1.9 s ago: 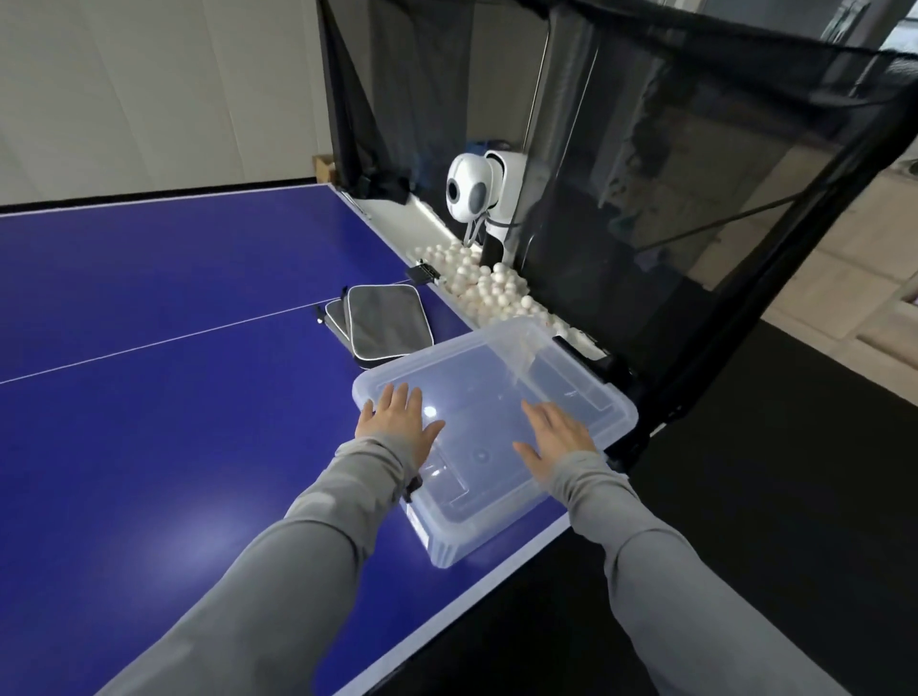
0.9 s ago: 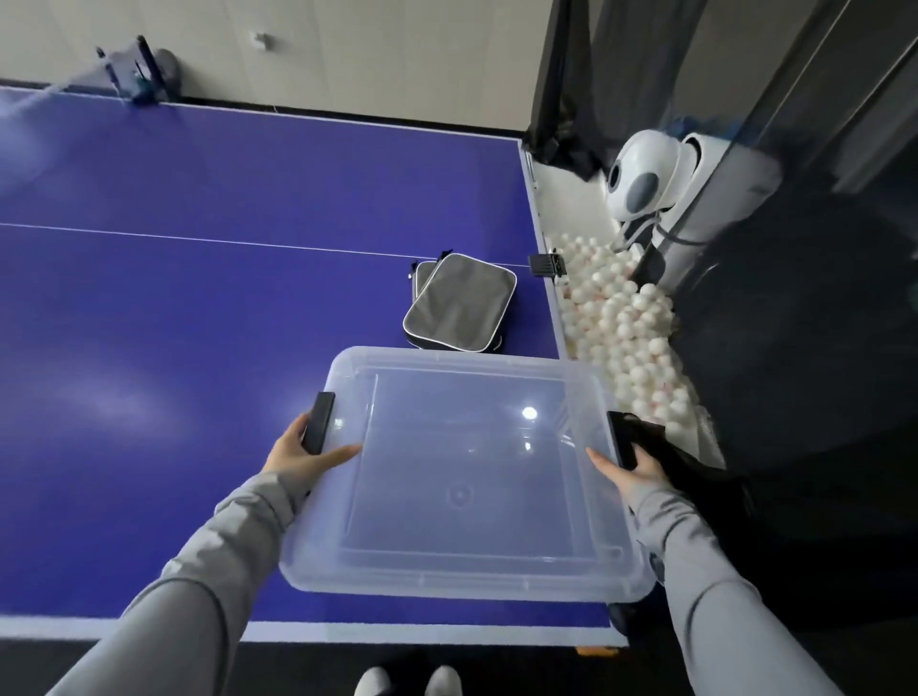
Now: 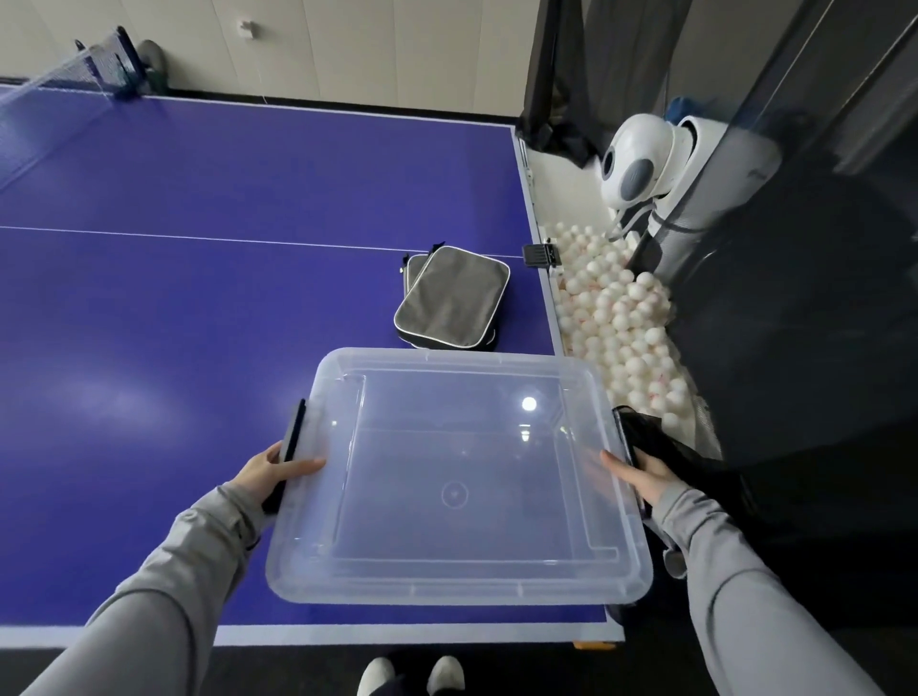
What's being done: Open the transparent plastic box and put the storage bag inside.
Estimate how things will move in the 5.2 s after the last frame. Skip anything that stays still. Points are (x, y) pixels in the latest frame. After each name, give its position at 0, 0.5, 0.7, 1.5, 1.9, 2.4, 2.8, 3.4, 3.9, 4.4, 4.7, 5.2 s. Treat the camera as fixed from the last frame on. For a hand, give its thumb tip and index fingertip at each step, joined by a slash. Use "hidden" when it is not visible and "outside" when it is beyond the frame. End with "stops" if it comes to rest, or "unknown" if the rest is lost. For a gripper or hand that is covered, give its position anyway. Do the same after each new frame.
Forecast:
transparent plastic box lid: (460, 474) (460, 472) (462, 471) (447, 378) (347, 308) (211, 249) (232, 268) (267, 303) (268, 306) (243, 292) stops
left hand: (327, 469)/(327, 449) (339, 464)/(314, 420) (338, 466)/(306, 425) (314, 376)/(269, 342) (202, 318)/(157, 308) (70, 235)/(47, 224) (134, 257)/(103, 242) (189, 299)/(159, 282) (188, 298)/(156, 285) (149, 326)/(126, 300) (60, 373)/(32, 346) outside
right hand: (596, 453)/(607, 445) (590, 464)/(609, 436) (587, 468)/(607, 453) (569, 378)/(611, 357) (462, 300)/(506, 291) (297, 235)/(344, 241) (295, 263)/(337, 260) (323, 299)/(353, 294) (323, 303)/(353, 292) (286, 323)/(314, 298) (221, 349)/(252, 318) (20, 400)/(67, 364)

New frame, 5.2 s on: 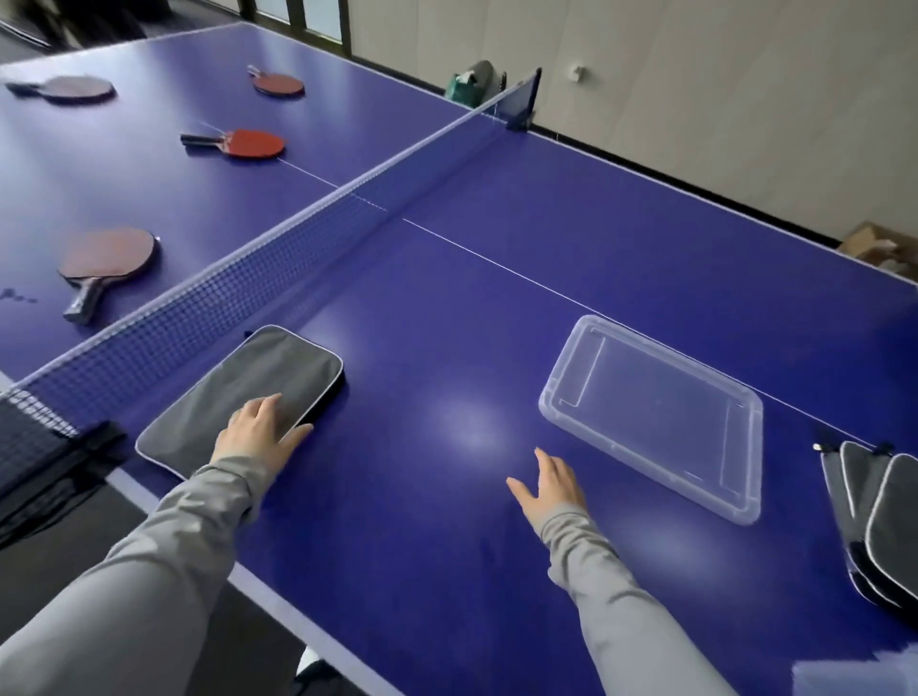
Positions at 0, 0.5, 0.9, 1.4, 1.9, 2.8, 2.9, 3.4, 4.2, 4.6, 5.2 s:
gray storage bag with white piping: (247, 395) (247, 395) (254, 410) (336, 408) (520, 486) outside outside outside outside outside outside
left hand: (308, 425)/(274, 395) (219, 388)/(195, 373) (236, 395)/(223, 392) (316, 397)/(311, 382) (494, 465)/(489, 450) outside outside outside outside outside outside
right hand: (510, 476)/(540, 445) (314, 438)/(352, 438) (280, 416)/(323, 421) (375, 419)/(407, 404) (602, 567)/(642, 559) outside outside outside outside outside outside

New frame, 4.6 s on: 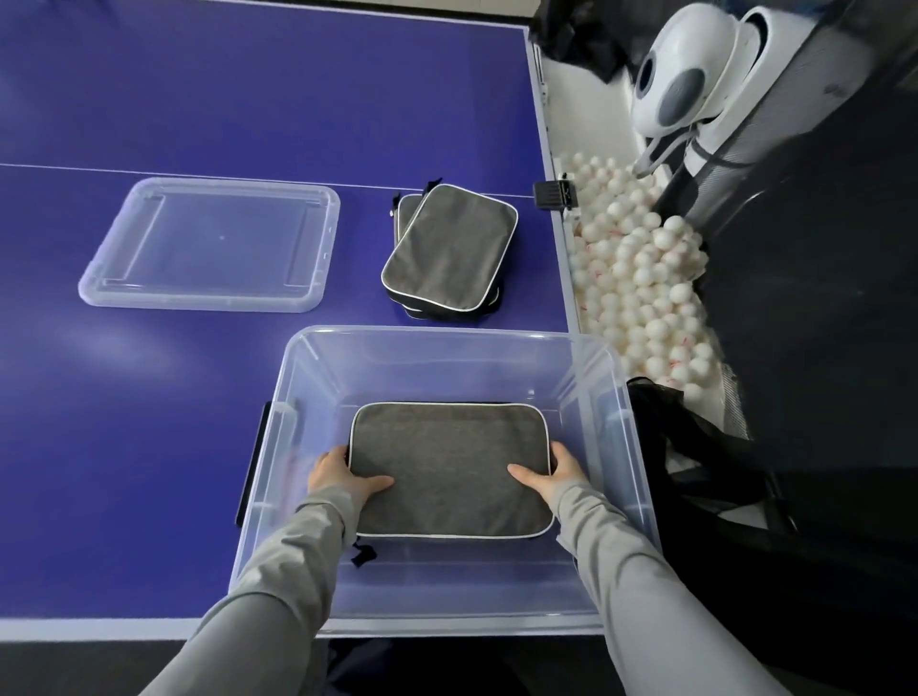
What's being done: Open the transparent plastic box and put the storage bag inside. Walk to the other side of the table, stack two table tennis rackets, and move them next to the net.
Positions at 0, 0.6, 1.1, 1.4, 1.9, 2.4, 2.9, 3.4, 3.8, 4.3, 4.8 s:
gray storage bag with white piping: (450, 469) (450, 470) (427, 482) (427, 482) (427, 482) hidden hidden hidden hidden hidden hidden
left hand: (391, 481)/(359, 454) (394, 479)/(350, 446) (392, 428)/(372, 370) (266, 394)/(218, 334) outside outside outside outside outside outside outside
right hand: (508, 472)/(532, 456) (507, 468)/(539, 448) (497, 415)/(517, 376) (380, 387)/(390, 340) (3, 585)/outside outside outside outside outside outside outside

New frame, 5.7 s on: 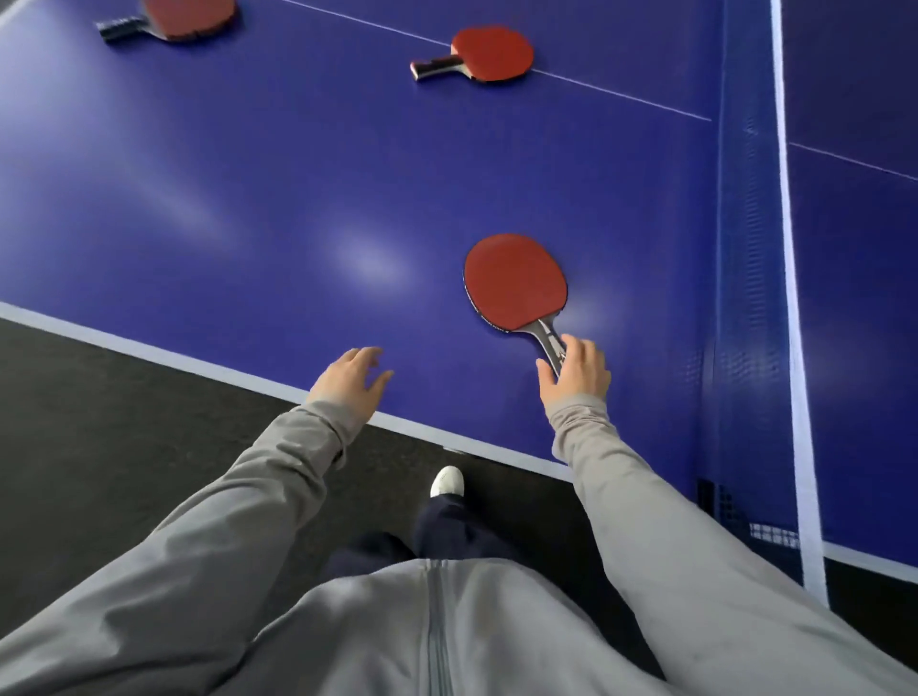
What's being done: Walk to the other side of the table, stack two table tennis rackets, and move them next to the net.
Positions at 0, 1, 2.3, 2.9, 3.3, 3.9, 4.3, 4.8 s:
dark red racket with gray-black handle: (518, 288) (570, 206) (575, 236) (517, 249) (475, 252) (473, 254) (475, 254) (456, 251)
bright red racket with red-black handle: (485, 55) (485, 55) (442, 199) (452, 242) (454, 303) (452, 302) hidden hidden
left hand: (387, 368)/(378, 347) (426, 120)/(417, 98) (424, 264)/(410, 263) (440, 291)/(460, 322) (428, 290)/(461, 316) (481, 327)/(457, 317) (473, 321)/(452, 313) (448, 337)/(444, 330)
right hand: (542, 360)/(566, 339) (541, 270)/(559, 274) (538, 300)/(556, 309) (491, 316)/(510, 327) (446, 316)/(470, 321) (532, 338)/(538, 341) (560, 362)/(566, 364) (558, 365)/(562, 366)

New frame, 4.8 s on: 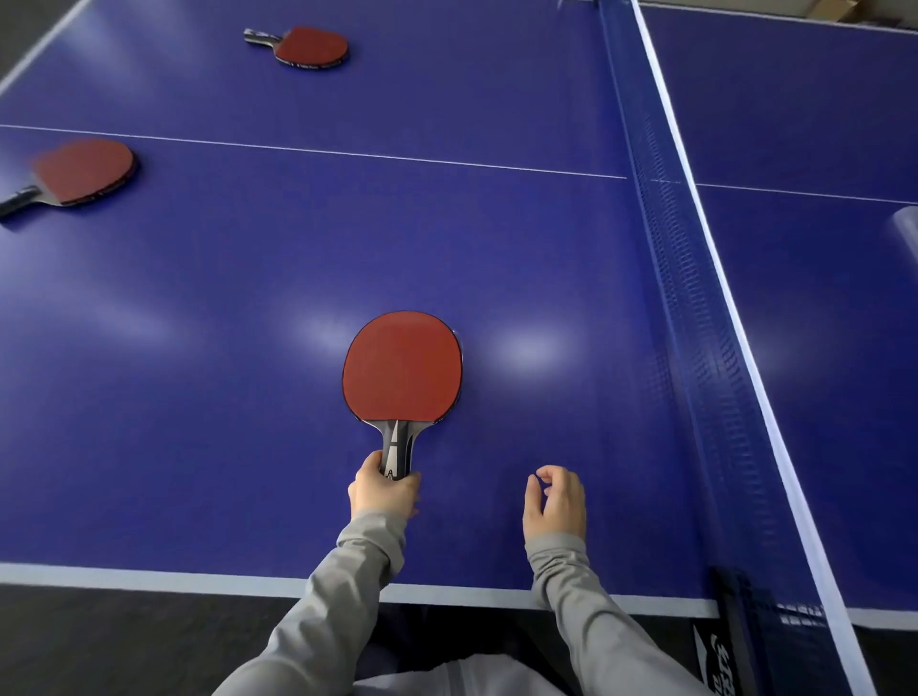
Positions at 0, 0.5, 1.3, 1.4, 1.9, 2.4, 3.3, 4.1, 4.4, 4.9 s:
dark red racket with gray-black handle: (402, 377) (399, 399) outside outside outside outside outside (801, 441) (800, 438) (787, 439)
left hand: (410, 477)/(404, 471) (381, 505)/(378, 485) outside outside outside outside outside (809, 534)/(794, 517) (805, 527)/(802, 523) (801, 529)/(772, 515)
right hand: (534, 479)/(538, 476) (513, 530)/(524, 521) outside outside outside outside outside outside outside outside

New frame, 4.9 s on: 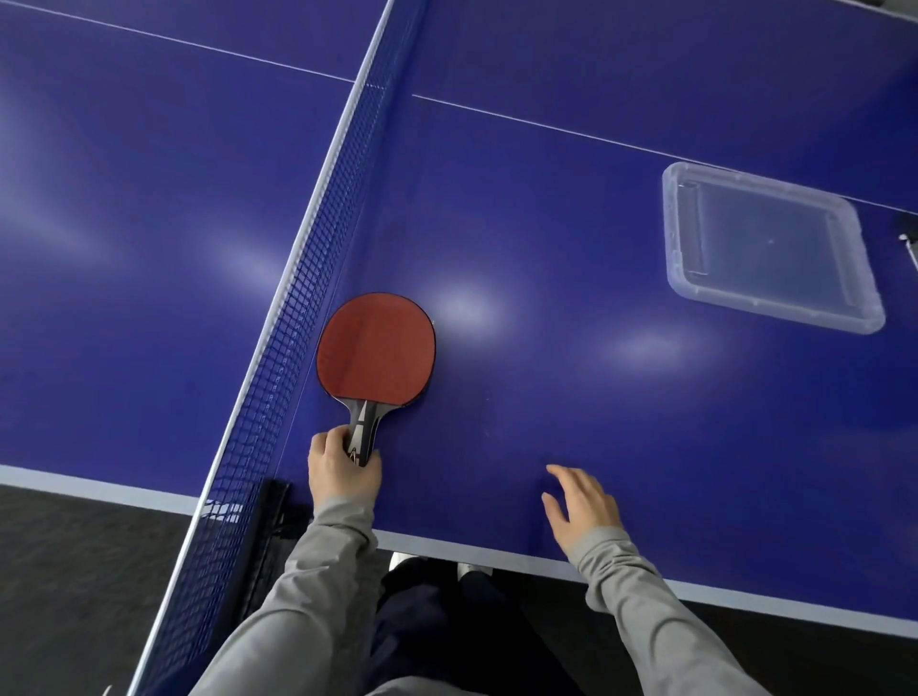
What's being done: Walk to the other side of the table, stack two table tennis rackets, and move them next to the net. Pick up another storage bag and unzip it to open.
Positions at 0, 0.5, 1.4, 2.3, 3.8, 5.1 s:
left hand: (375, 453)/(355, 438) (387, 480)/(341, 431) outside/(883, 622) outside outside outside
right hand: (545, 488)/(548, 458) (554, 498)/(561, 465) outside outside outside outside

